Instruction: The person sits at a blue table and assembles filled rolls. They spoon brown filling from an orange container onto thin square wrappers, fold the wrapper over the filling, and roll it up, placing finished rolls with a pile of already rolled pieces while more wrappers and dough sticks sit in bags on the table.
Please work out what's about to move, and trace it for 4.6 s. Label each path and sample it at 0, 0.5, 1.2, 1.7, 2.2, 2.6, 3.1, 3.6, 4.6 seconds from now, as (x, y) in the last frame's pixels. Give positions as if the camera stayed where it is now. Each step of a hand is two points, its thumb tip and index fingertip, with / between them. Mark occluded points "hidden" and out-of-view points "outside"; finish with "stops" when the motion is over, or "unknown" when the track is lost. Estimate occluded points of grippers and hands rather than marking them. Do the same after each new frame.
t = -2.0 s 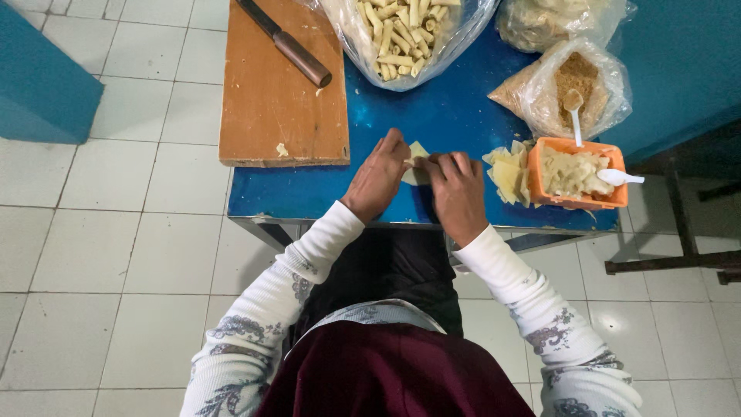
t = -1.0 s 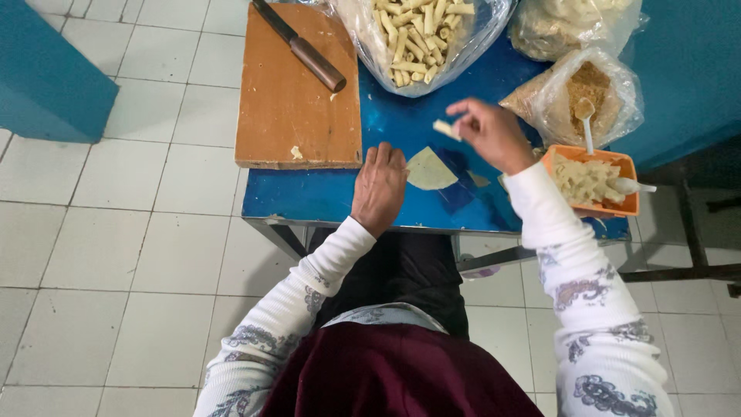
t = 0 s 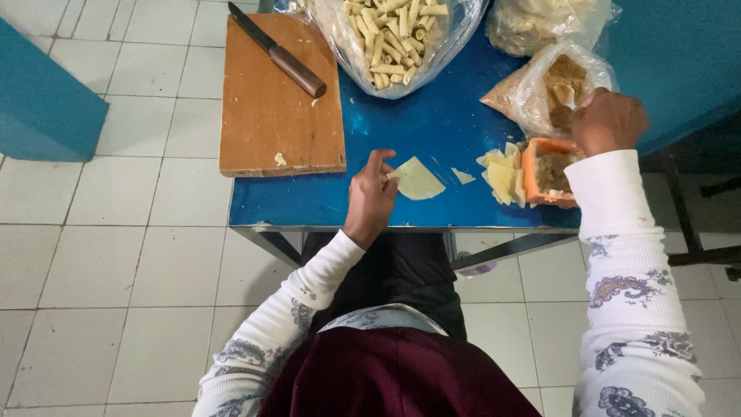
white plastic spoon for brown filling: (570, 102) (565, 108) (580, 100) (435, 170) (422, 185) (469, 167) (554, 100) stops
left hand: (394, 179)/(392, 152) (385, 181)/(386, 149) (378, 180)/(378, 148) (385, 178)/(380, 146) (394, 181)/(389, 145) (398, 183)/(397, 148) (401, 190)/(404, 162) (399, 188)/(403, 168) (409, 191)/(403, 183)
right hand: (577, 98)/(586, 100) (569, 99)/(572, 101) (588, 98)/(590, 100) (457, 174)/(456, 172) (443, 185)/(444, 186) (487, 175)/(489, 178) (519, 128)/(506, 126) (418, 203)/(427, 182) (411, 189)/(418, 183)

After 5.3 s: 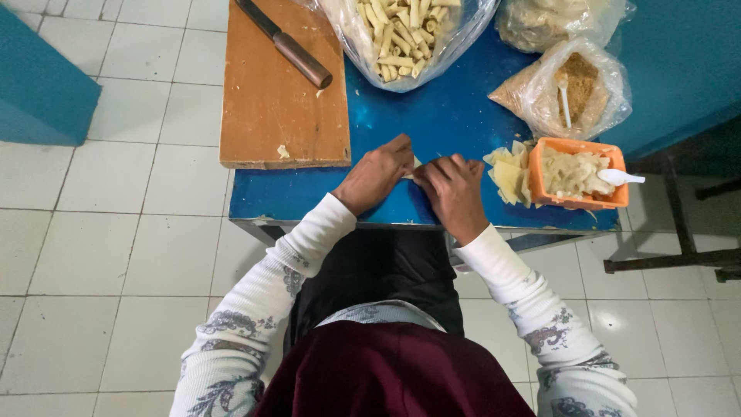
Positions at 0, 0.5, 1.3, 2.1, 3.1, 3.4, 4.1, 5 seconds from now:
pale wrapper for a filled roll: (413, 170) (410, 163) (417, 137) (422, 172) (430, 184) (421, 183) outside hidden
left hand: (408, 168)/(406, 169) (402, 167)/(404, 158) (390, 181)/(392, 166) (417, 174)/(418, 169) (427, 186)/(424, 182) (422, 188)/(419, 183) (396, 181)/(393, 171) (468, 182)/(471, 161)
right hand: (416, 178)/(422, 173) (430, 184)/(418, 164) (431, 139)/(424, 130) (504, 174)/(501, 165) (458, 206)/(450, 180) (448, 204)/(437, 186) outside (524, 167)/(522, 149)

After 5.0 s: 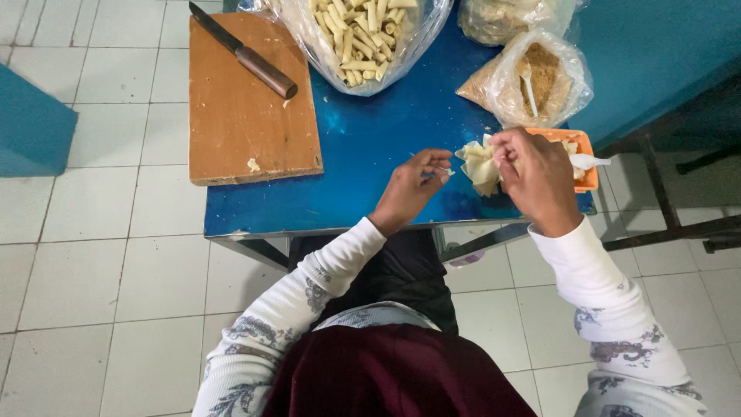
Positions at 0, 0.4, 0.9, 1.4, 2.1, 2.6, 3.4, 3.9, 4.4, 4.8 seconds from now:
thin torn wrapper: (483, 166) (452, 172) (409, 166) (366, 178) (371, 185) stops
pale yellow wrapper piece: hidden hidden hidden hidden hidden hidden (440, 167) (420, 186) (417, 192) (418, 195)
left hand: (447, 177)/(448, 156) (442, 178)/(446, 154) (415, 162)/(414, 133) (358, 197)/(372, 178) (395, 182)/(397, 171) (376, 176)/(371, 158) (385, 190)/(386, 178) (417, 193)/(404, 182) (417, 199)/(409, 191) (406, 192)/(407, 190)
right hand: (499, 158)/(495, 141) (468, 164)/(464, 131) (433, 170)/(430, 112) (450, 186)/(452, 150) (512, 168)/(498, 159) (494, 176)/(493, 176) (453, 159)/(449, 164) (430, 189)/(424, 188) (423, 196)/(419, 197) (424, 193)/(419, 196)

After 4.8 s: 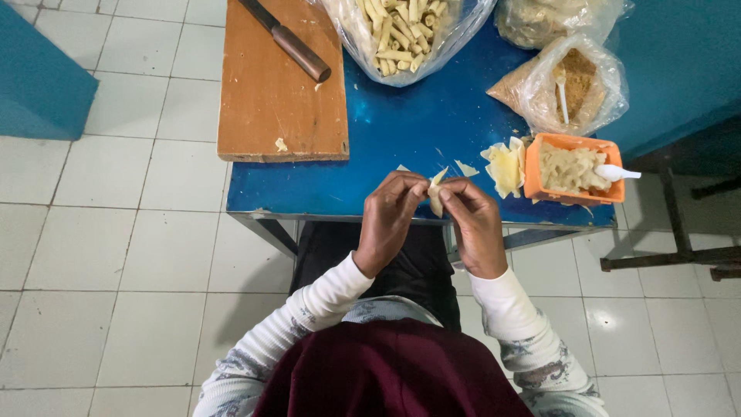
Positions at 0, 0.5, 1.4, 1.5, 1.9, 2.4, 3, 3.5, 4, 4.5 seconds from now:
pale yellow wrapper piece: (437, 192) (431, 190) (436, 196) (435, 196) (437, 206) (437, 205) (438, 214) (434, 215) stops
left hand: (425, 188)/(426, 186) (414, 188)/(415, 189) (432, 200)/(427, 191) (431, 198)/(426, 185) (431, 201)/(427, 197) (441, 212)/(426, 197) (434, 206)/(428, 203) (424, 195)/(421, 199) (422, 200)/(417, 199) (423, 200)/(408, 196)
right hand: (443, 191)/(437, 193) (453, 192)/(446, 191) (445, 197)/(446, 194) (442, 197)/(443, 197) (446, 204)/(448, 205) (446, 209)/(447, 209) (445, 209)/(447, 211) (446, 214)/(448, 213) (435, 206)/(442, 202) (444, 201)/(443, 200)

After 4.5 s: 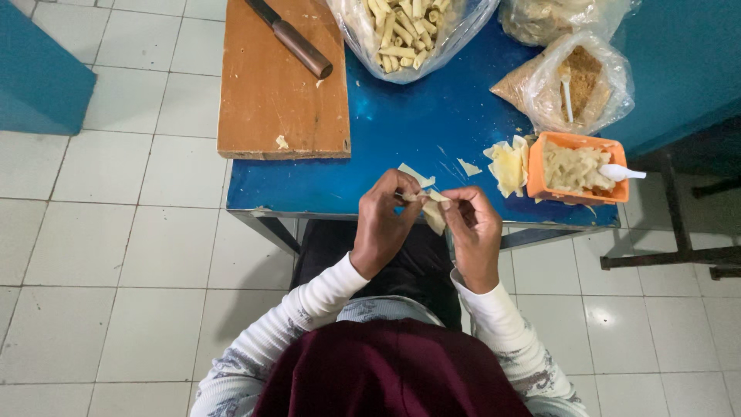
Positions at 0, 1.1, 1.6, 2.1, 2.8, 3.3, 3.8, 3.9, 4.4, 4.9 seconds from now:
pale yellow wrapper piece: (433, 211) (445, 190) (448, 189) (454, 193) (447, 190) (436, 198) (452, 194) (452, 194) (461, 198) (448, 192)
left hand: (425, 198)/(409, 194) (412, 186)/(406, 191) (418, 178)/(406, 188) (437, 187)/(438, 179) (431, 187)/(428, 179) (440, 177)/(438, 166) (442, 200)/(447, 168) (440, 195)/(445, 165) (453, 195)/(452, 182) (439, 195)/(440, 173)
right hand: (446, 200)/(445, 198) (476, 194)/(473, 174) (475, 190)/(473, 165) (473, 185)/(468, 173) (456, 191)/(463, 170) (455, 199)/(460, 175) (463, 201)/(474, 171) (463, 194)/(474, 159) (462, 207)/(470, 162) (453, 197)/(469, 153)

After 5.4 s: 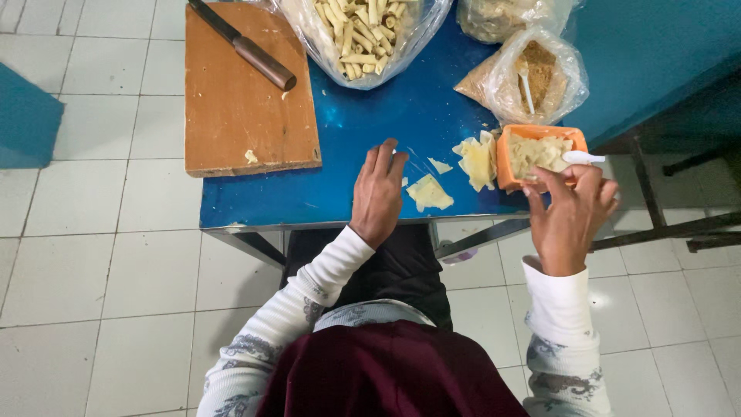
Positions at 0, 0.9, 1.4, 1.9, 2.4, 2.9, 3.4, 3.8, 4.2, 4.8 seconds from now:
pale wrapper piece: hidden hidden hidden hidden hidden hidden hidden (487, 150) (486, 136) (492, 126)
left hand: (390, 176)/(402, 154) (423, 217)/(429, 188) (422, 224)/(424, 194) (425, 227)/(426, 192) (385, 220)/(379, 194) (384, 218)/(377, 195) (370, 199)/(357, 189) (363, 188)/(359, 191) (348, 195)/(351, 185) (355, 196)/(353, 180)
right hand: (522, 193)/(532, 176) (472, 207)/(447, 183) (462, 202)/(433, 179) (465, 181)/(426, 159) (415, 177)/(383, 156) (442, 162)/(412, 144) (483, 179)/(483, 172) (511, 148)/(512, 144) (503, 125)/(494, 114) (515, 115)/(508, 98)

